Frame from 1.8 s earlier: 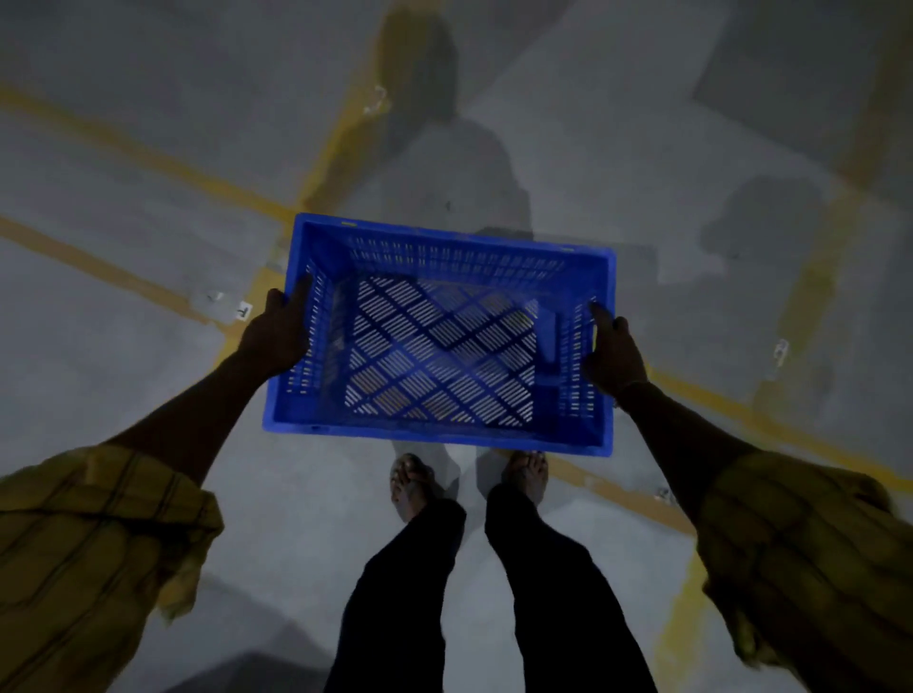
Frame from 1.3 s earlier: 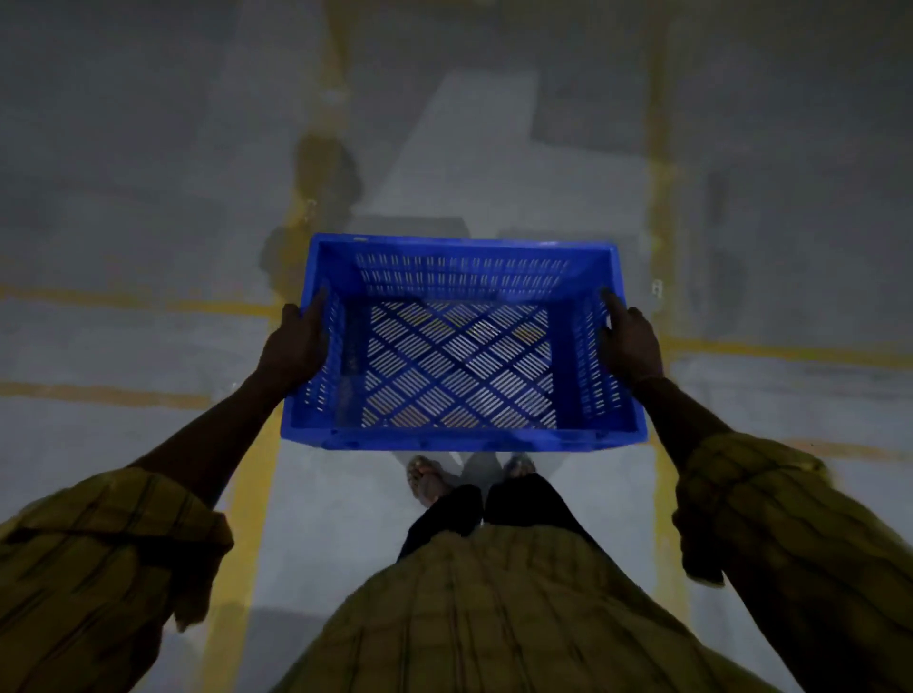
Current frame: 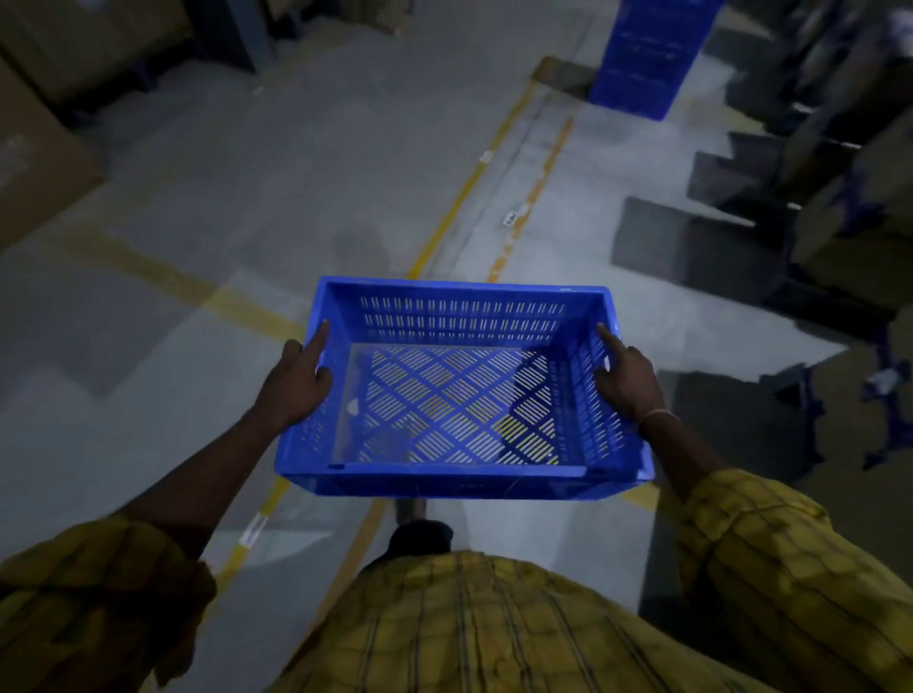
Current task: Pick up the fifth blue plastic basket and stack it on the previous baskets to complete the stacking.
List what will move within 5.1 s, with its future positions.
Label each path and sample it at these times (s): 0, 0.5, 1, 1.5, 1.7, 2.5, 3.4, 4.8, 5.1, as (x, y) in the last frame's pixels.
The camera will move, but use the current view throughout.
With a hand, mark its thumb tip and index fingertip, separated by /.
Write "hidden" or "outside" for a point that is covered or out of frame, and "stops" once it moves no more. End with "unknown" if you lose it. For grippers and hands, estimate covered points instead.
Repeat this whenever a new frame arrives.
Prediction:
blue plastic basket: (461, 390) (510, 277) (587, 192) (628, 110) (629, 88) outside outside outside outside
left hand: (326, 368)/(319, 319) (413, 224)/(419, 184) (502, 146)/(508, 111) (548, 79)/(552, 48) (555, 62)/(561, 34) outside outside outside outside
right hand: (598, 370)/(603, 326) (642, 309)/(658, 268) (703, 215)/(715, 183) (734, 116)/(740, 91) (727, 93)/(732, 72) outside outside outside outside

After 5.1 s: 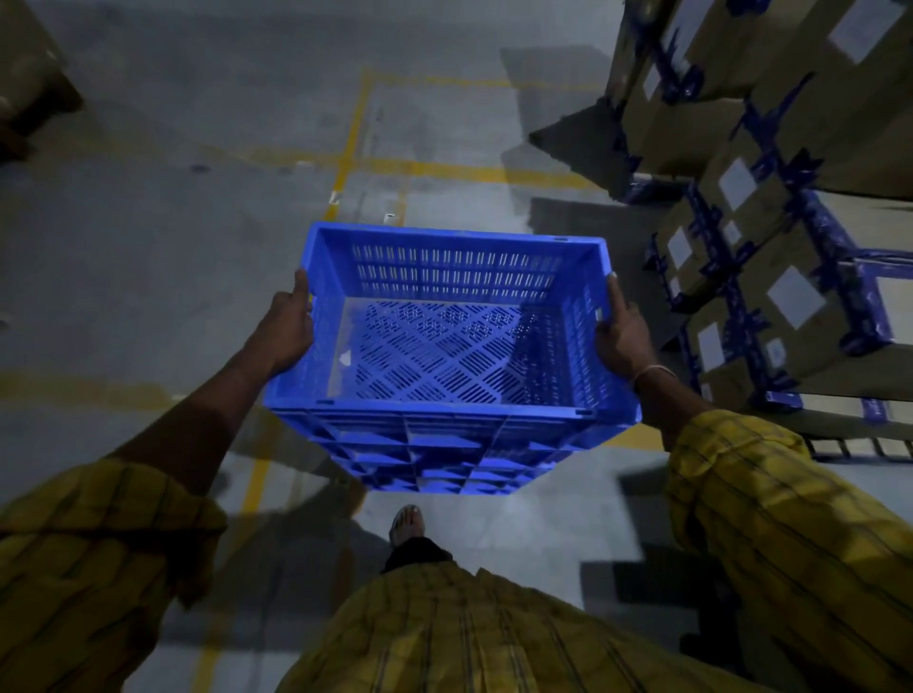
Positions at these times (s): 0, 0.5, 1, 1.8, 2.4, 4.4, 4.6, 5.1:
blue plastic basket: (454, 336) (452, 338) (453, 338) (444, 346) stops
left hand: (311, 315)/(299, 265) (332, 350)/(307, 284) (358, 352)/(321, 283) (510, 432)/(492, 393) (498, 420)/(477, 385) (258, 355)/(308, 362) (234, 350)/(276, 370) (334, 347)/(288, 302)
right hand: (603, 325)/(614, 277) (576, 338)/(607, 286) (558, 337)/(604, 288) (553, 344)/(613, 307) (606, 380)/(578, 378) (400, 372)/(453, 386) (394, 379)/(455, 382) (408, 369)/(455, 398)

